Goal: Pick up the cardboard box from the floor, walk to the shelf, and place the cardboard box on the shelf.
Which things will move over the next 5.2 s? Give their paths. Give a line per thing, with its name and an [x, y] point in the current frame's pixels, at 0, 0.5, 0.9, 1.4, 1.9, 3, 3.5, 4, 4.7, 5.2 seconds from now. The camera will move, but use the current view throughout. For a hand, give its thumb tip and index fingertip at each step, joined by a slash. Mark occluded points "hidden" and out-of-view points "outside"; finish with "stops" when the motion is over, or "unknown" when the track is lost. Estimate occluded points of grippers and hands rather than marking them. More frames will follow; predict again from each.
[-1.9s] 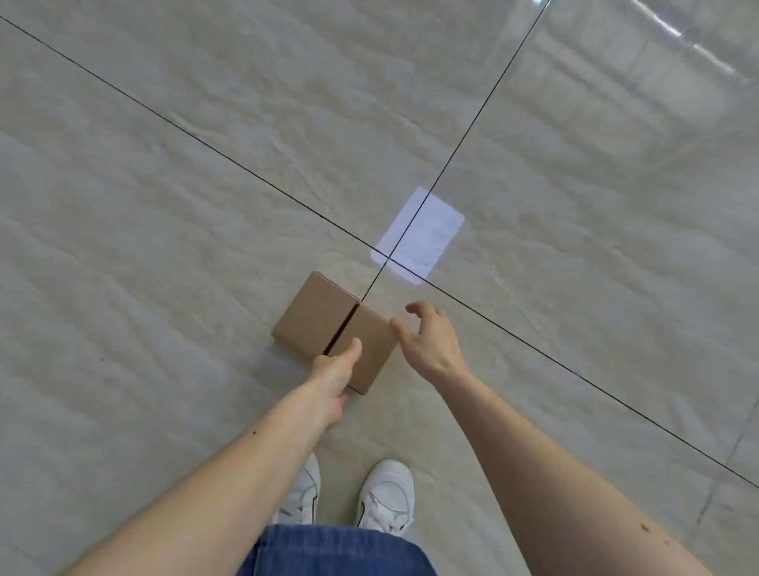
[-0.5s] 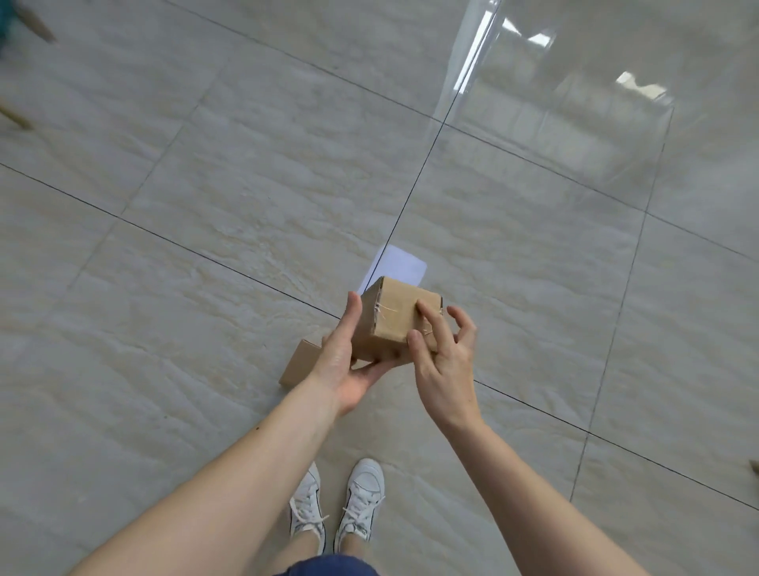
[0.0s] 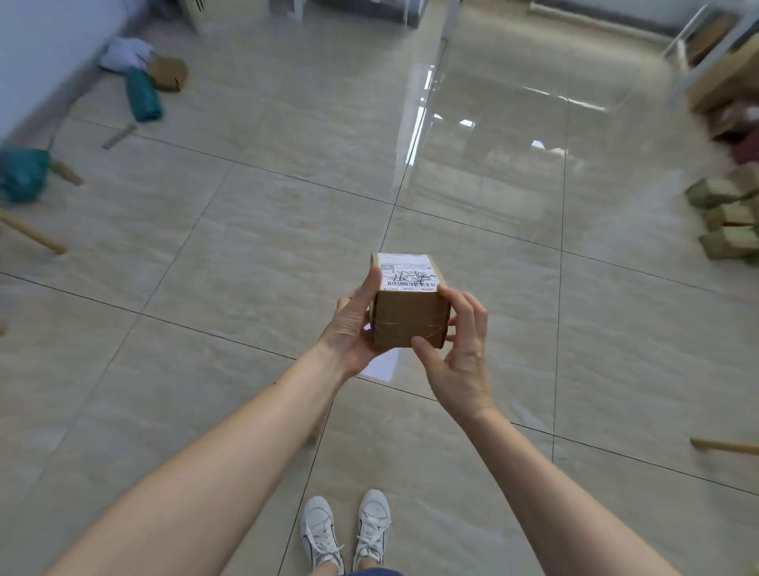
small cardboard box with white label: [409, 300] [436, 263] [449, 242] [452, 232] [477, 260] [491, 204] [567, 117] outside outside outside
left hand: [391, 266]/[404, 286] [442, 273]/[388, 242] [466, 236]/[391, 204] [448, 213]/[387, 216] [449, 217]/[399, 211] [466, 182]/[438, 168] [547, 88]/[517, 84] outside outside outside
right hand: [417, 342]/[437, 288] [448, 291]/[496, 252] [488, 255]/[533, 222] [505, 235]/[551, 202] [552, 243]/[541, 199] [552, 187]/[548, 204] [627, 110]/[604, 124] outside outside outside

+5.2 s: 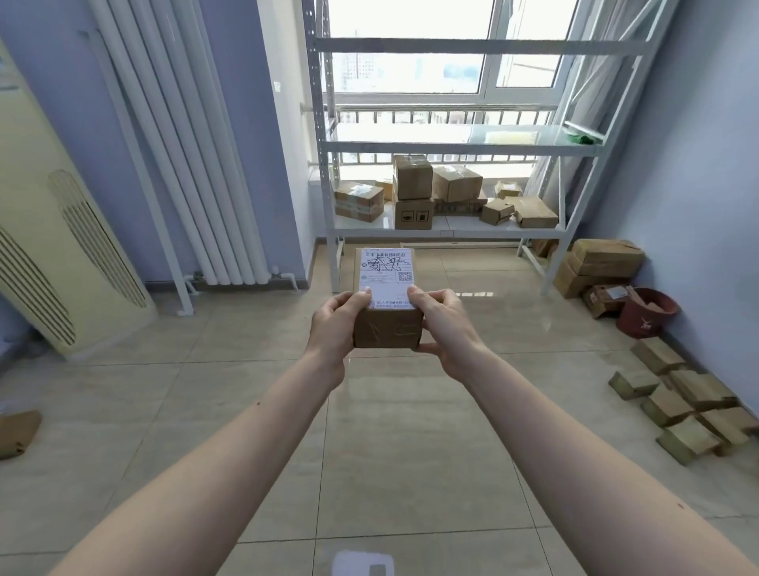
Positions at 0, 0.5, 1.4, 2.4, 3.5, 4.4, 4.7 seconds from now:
small cardboard box with white label: [387, 297] [363, 212] [366, 145] [369, 119] stops
left hand: [368, 291]/[364, 292] [350, 205]/[350, 212] [359, 141]/[358, 148] [364, 118]/[363, 124] [365, 125]/[366, 126] stops
right hand: [409, 286]/[415, 298] [378, 207]/[383, 218] [376, 143]/[379, 151] [376, 116]/[379, 123] [375, 120]/[376, 130] [373, 129]/[377, 126] [373, 127]/[376, 125]

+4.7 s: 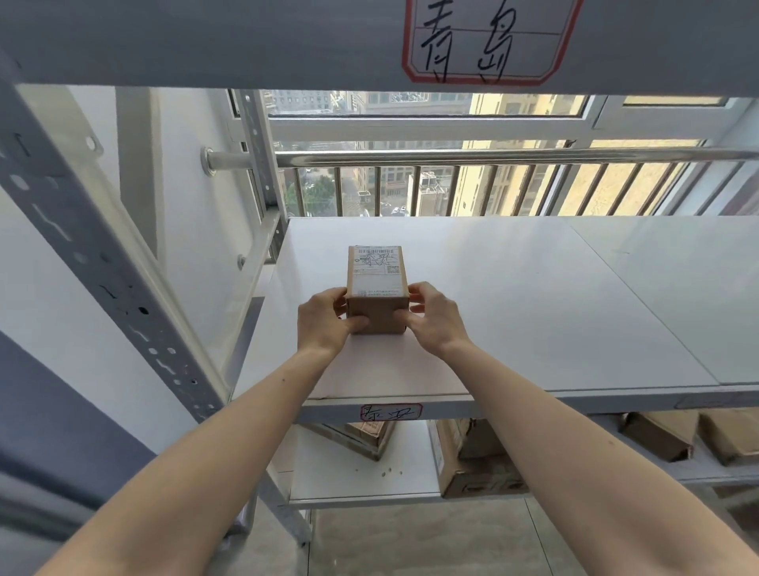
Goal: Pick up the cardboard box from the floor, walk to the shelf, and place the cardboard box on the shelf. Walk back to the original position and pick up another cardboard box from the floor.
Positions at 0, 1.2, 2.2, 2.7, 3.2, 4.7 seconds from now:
left hand: [367, 322]/[358, 297] [318, 315]/[312, 318] outside unknown
right hand: [395, 312]/[404, 292] [375, 327]/[384, 315] outside unknown

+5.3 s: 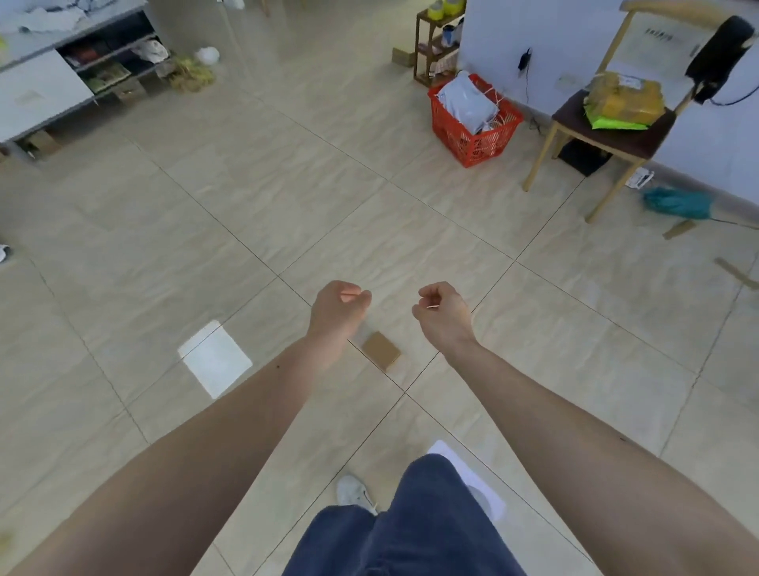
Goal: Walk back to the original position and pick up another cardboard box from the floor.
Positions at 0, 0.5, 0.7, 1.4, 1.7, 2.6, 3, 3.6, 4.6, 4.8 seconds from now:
small cardboard box with white label: [381, 350] [381, 350] [381, 350] [381, 350] [381, 350] [381, 350] [380, 354] [383, 348] [421, 314] [408, 306]
left hand: [367, 291]/[361, 290] [373, 212]/[370, 213] [389, 193]/[387, 195] [434, 205]/[433, 205] [420, 259]/[422, 261] [391, 341]/[399, 337] [387, 349]/[394, 349] [393, 345]/[401, 343] [422, 305]/[450, 305] [406, 295]/[437, 292]
right hand: [421, 306]/[419, 293] [410, 247]/[414, 239] [412, 232]/[418, 225] [424, 242]/[435, 245] [400, 294]/[408, 301] [383, 356]/[377, 371] [384, 355]/[377, 363] [387, 350]/[383, 361] [414, 304]/[423, 348] [404, 298]/[419, 340]

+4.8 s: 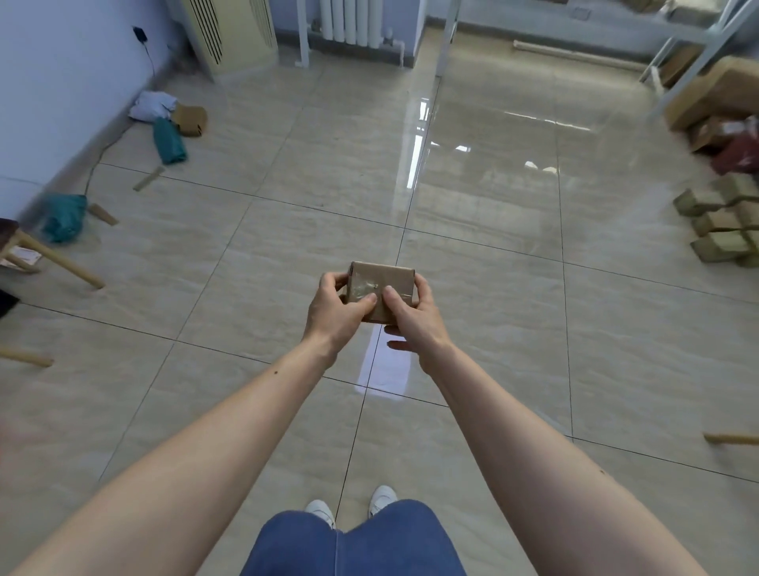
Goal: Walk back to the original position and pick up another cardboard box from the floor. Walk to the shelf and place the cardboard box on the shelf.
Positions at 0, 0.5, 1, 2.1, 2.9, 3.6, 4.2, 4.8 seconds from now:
small cardboard box with white label: [381, 292] [378, 288] [384, 284] [388, 269] [408, 277] [418, 251] [410, 189] [479, 75]
left hand: [374, 295]/[351, 277] [368, 271]/[363, 250] [374, 250]/[355, 234] [367, 236]/[345, 236] [374, 241]/[374, 244] [393, 226]/[391, 230] [397, 178]/[391, 168] [456, 95]/[468, 77]
right hand: [383, 288]/[406, 272] [385, 281]/[409, 262] [403, 257]/[418, 259] [427, 252]/[431, 254] [451, 243]/[444, 249] [446, 229]/[442, 236] [433, 195]/[441, 203] [488, 115]/[484, 111]

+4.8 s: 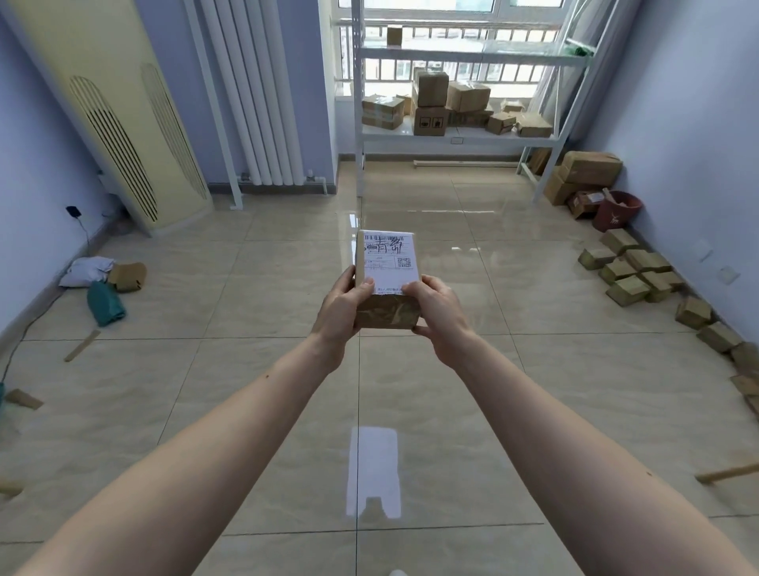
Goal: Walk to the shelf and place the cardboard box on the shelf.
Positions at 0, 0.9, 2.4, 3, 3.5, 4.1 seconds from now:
small cardboard box with white label: [387, 279] [380, 150] [393, 48] [403, 13] outside outside
left hand: [372, 282]/[380, 264] [372, 144]/[370, 144] [389, 44]/[386, 49] [401, 10]/[399, 13] outside outside
right hand: [404, 288]/[400, 280] [388, 147]/[396, 152] [396, 45]/[403, 49] [407, 12]/[412, 15] outside outside

